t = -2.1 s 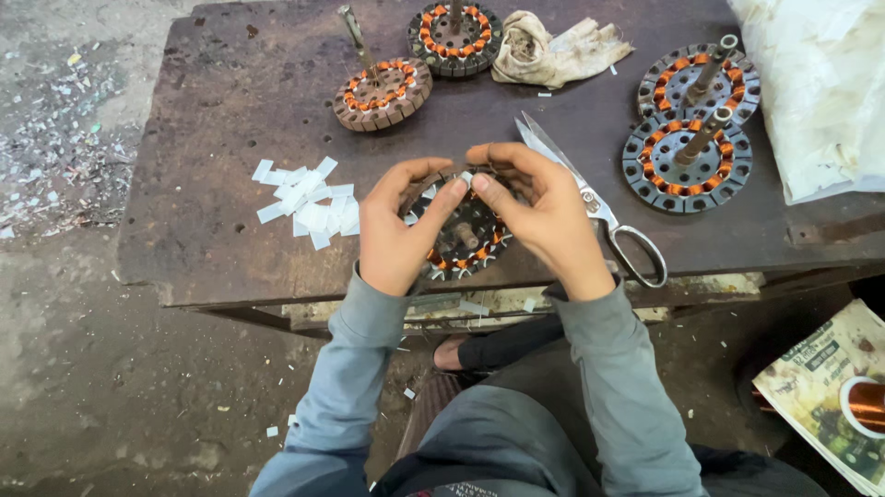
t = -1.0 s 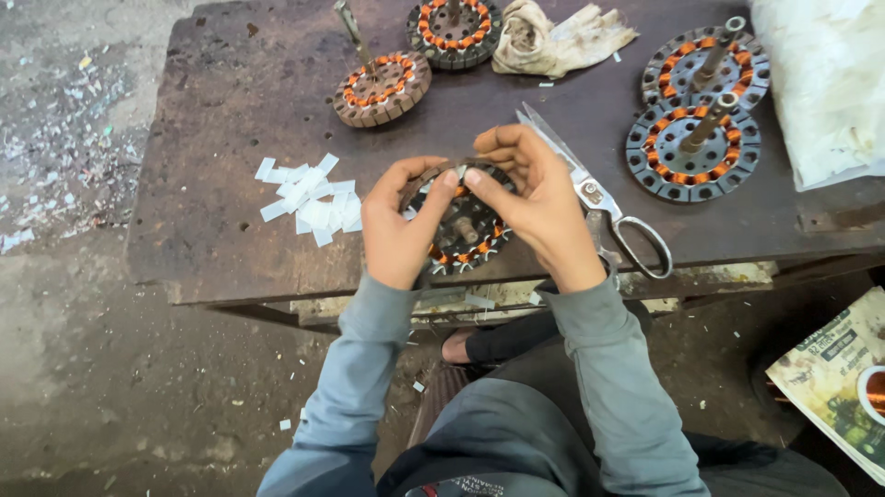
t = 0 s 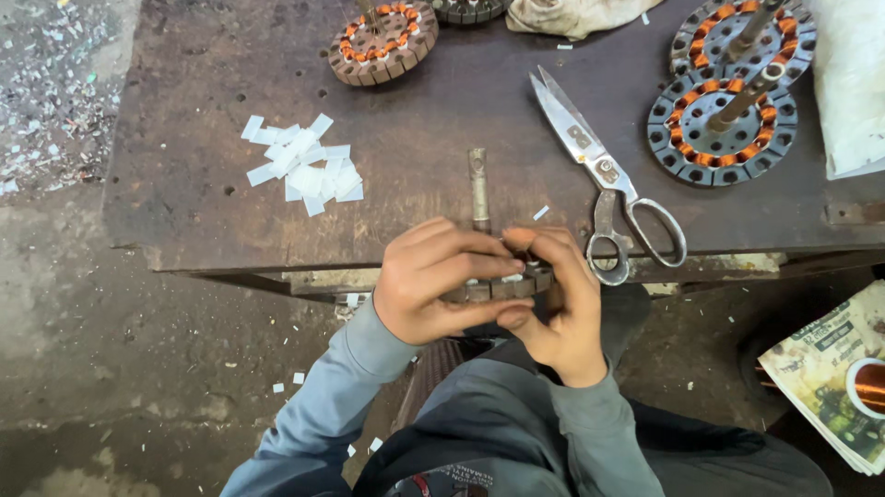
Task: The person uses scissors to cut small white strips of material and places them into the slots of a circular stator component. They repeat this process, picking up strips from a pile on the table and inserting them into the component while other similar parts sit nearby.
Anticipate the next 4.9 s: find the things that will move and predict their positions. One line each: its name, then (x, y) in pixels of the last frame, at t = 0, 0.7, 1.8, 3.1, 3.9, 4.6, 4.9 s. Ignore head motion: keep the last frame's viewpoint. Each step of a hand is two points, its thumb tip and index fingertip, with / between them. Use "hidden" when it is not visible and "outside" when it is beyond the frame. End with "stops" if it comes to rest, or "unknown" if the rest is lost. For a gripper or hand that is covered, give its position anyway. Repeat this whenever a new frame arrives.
dark stator with copper coils and white slot liners: (491, 280) (493, 202) (513, 183) stops
large steel scissors: (606, 171) (606, 171) (609, 163) (560, 290) (571, 305) stops
small white insulation strip: hidden hidden hidden (325, 170) (602, 272) (602, 269) (591, 267)
left hand: (516, 306)/(509, 264) (500, 178)/(491, 159) (342, 171)/(334, 148) (356, 180)/(347, 154) (586, 278)/(592, 256) stops
right hand: (496, 317)/(524, 237) (522, 194)/(544, 135) (610, 244)/(634, 205) (528, 339)/(530, 330) (527, 350)/(544, 336) (531, 348)/(553, 348) (543, 365)/(561, 356)

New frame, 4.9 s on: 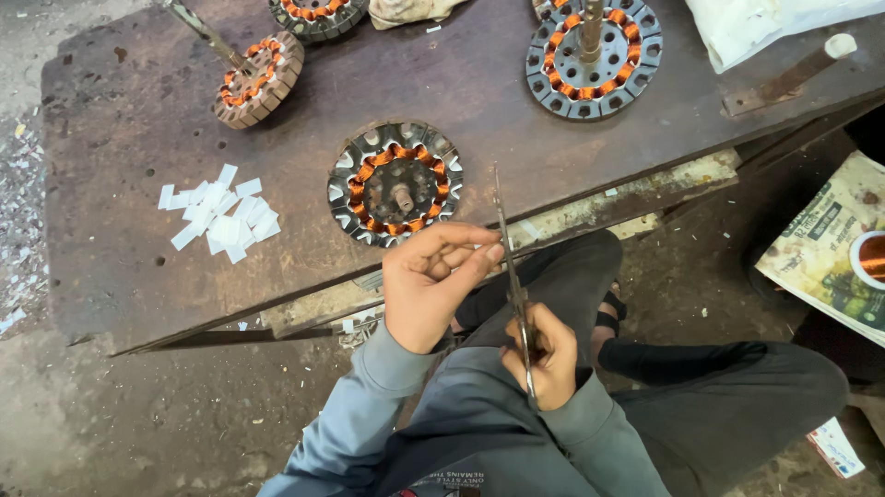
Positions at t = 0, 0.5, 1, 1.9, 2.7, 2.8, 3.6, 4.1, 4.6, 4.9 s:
large steel scissors: (516, 290) (517, 288) (529, 137) (505, 125) stops
small white insulation strip: (491, 246) (486, 253) (475, 258) (412, 246) (289, 151) (287, 151) (286, 108) (286, 108) (342, 160) (374, 189)
left hand: (486, 256)/(488, 234) (491, 266)/(490, 246) (480, 265)/(483, 247) (442, 265)/(424, 263) (355, 171)/(341, 130) (359, 175)/(352, 137) (372, 174)/(355, 142) (311, 156)/(329, 140) (314, 184)/(322, 165) (303, 189)/(304, 169)
right hand: (501, 351)/(514, 337) (501, 343)/(515, 333) (520, 200)/(555, 180) (461, 250)/(455, 234) (363, 151)/(369, 141) (360, 149)/(368, 140) (380, 141)/(387, 116) (462, 128)/(462, 110) (471, 166)/(452, 151) (465, 252)/(465, 214)

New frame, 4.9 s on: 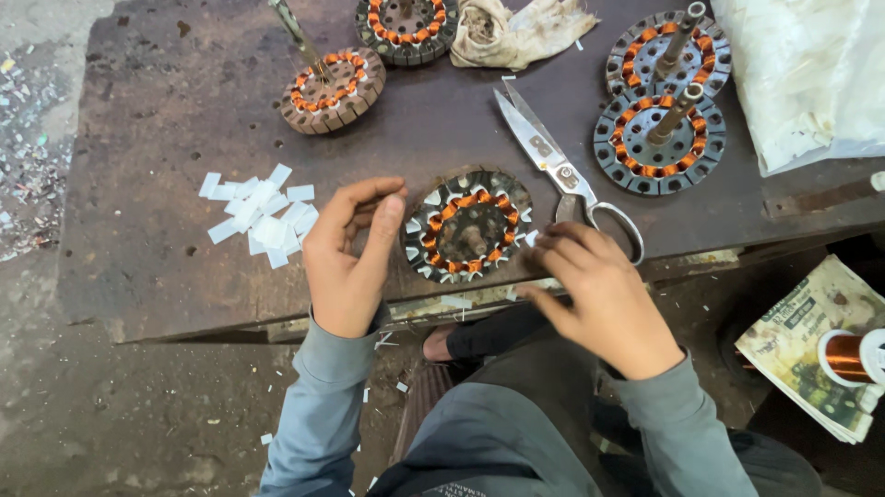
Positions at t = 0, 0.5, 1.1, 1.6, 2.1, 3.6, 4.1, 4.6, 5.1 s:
small white insulation strip: (532, 239) (568, 305) (601, 347) (479, 343) (377, 195) (431, 176) (430, 180) (428, 185) (444, 178)
left hand: (395, 206)/(394, 184) (470, 269)/(467, 245) (547, 317)/(539, 311) (473, 306)/(447, 299) (428, 187)/(436, 160) (460, 193)/(436, 167) (448, 204)/(442, 163) (445, 202)/(442, 165) (458, 189)/(439, 168)
right hand: (530, 290)/(537, 254) (567, 280)/(565, 263) (571, 311)/(570, 294) (489, 338)/(501, 301) (461, 185)/(471, 175) (472, 179)/(478, 152) (466, 193)/(469, 180) (467, 198)/(481, 183) (476, 185)/(483, 157)

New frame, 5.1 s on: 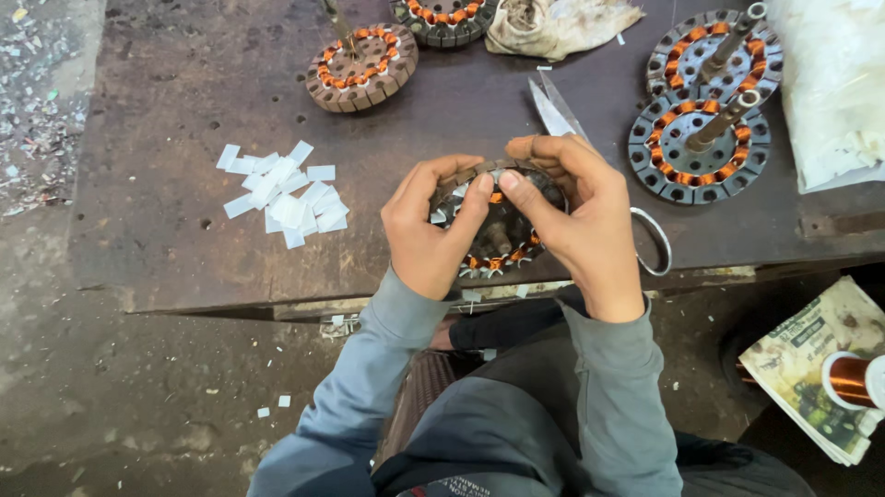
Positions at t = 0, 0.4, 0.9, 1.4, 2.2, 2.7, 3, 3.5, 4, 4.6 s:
large steel scissors: (590, 166) (590, 166) (590, 166) (606, 255) (570, 334) (535, 336) (546, 325) (536, 331) (533, 329) (608, 210)
small white insulation strip: hidden hidden hidden hidden (428, 303) (578, 314) (579, 312) (571, 303) (547, 300) (578, 307)
left hand: (489, 186)/(471, 163) (490, 185)/(478, 167) (342, 180)/(335, 167) (352, 188)/(328, 166) (434, 321)/(432, 290) (569, 321)/(572, 296) (575, 322)/(577, 299) (563, 311)/(564, 292) (556, 313)/(555, 281) (568, 317)/(572, 299)
right hand: (507, 184)/(516, 155) (507, 185)/(517, 155) (600, 272)/(629, 236) (570, 331)/(613, 318) (523, 367)/(530, 368) (513, 401)/(530, 367) (526, 396)/(541, 365) (533, 396)/(547, 384) (531, 392)/(546, 382) (609, 280)/(652, 271)

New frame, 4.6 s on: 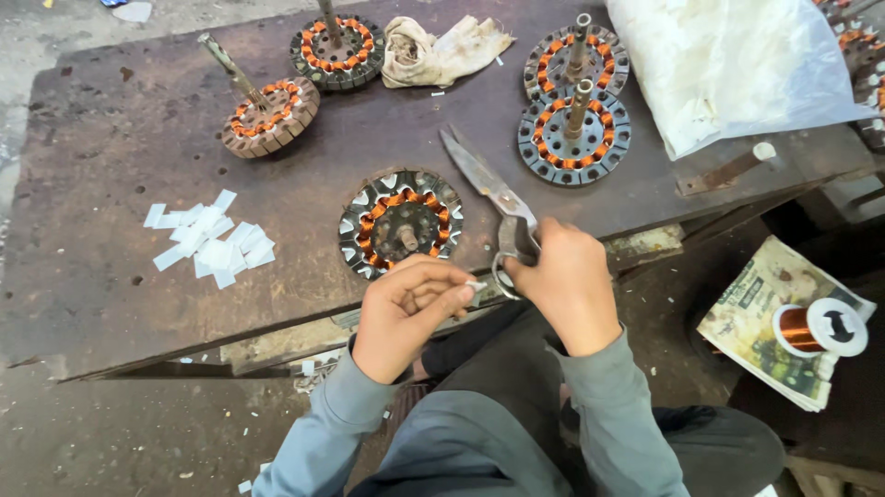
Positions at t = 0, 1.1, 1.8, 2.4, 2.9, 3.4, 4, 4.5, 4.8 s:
large steel scissors: (510, 206) (472, 170) (472, 170) (472, 170) (472, 170) (472, 170) (472, 170) (488, 203) (512, 234)
small white insulation strip: (476, 286) (472, 280) (440, 208) (410, 197) (386, 188) (389, 187) (392, 182) hidden hidden
left hand: (464, 295)/(467, 279) (463, 293)/(449, 291) (384, 196)/(364, 158) (383, 224)/(363, 179) (384, 204)/(362, 176) (386, 200)/(374, 179) (384, 193)/(372, 177) (247, 251)/(232, 231) (260, 256)/(253, 236)
right hand: (507, 261)/(540, 245) (480, 280)/(478, 267) (444, 220)/(454, 211) (383, 193)/(388, 176) (410, 183)/(410, 147) (398, 194)/(398, 164) (402, 192)/(406, 153) (490, 283)/(498, 244) (491, 306)/(524, 286)

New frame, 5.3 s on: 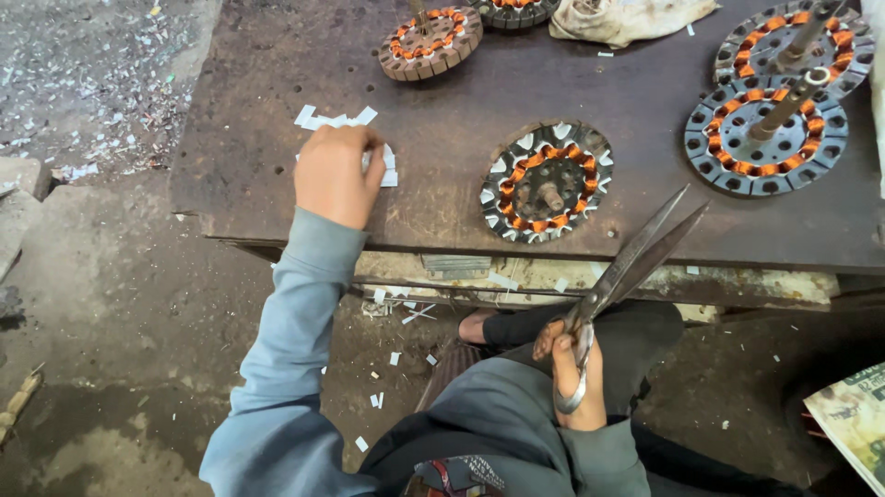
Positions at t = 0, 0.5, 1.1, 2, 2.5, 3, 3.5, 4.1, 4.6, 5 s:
dark stator with copper coils and white slot liners: (546, 182) (546, 182) (546, 182) (546, 182) (546, 182) (546, 182) (546, 182) (557, 202) (541, 193) (536, 201)
large steel scissors: (592, 304) (589, 320) (610, 320) (705, 207) (706, 135) stops
small white insulation strip: (368, 160) (584, 265) (610, 269) (587, 251) (594, 247) (617, 274) (571, 294) (598, 154) (580, 142) (557, 154)
left hand: (378, 153)/(375, 144) (582, 274)/(591, 251) (603, 277)/(607, 260) (575, 260)/(584, 238) (575, 252)/(583, 230) (601, 286)/(595, 278) (562, 285)/(552, 273) (569, 184)/(571, 129) (551, 179)/(541, 129) (544, 157)/(531, 136)
right hand: (561, 339)/(552, 337) (537, 362)/(560, 334) (554, 367)/(576, 367) (655, 278)/(695, 268) (614, 269)/(620, 244) (630, 281)/(631, 259) (574, 303)/(591, 279) (601, 152)/(611, 151) (571, 154)/(598, 137) (571, 161)/(576, 133)

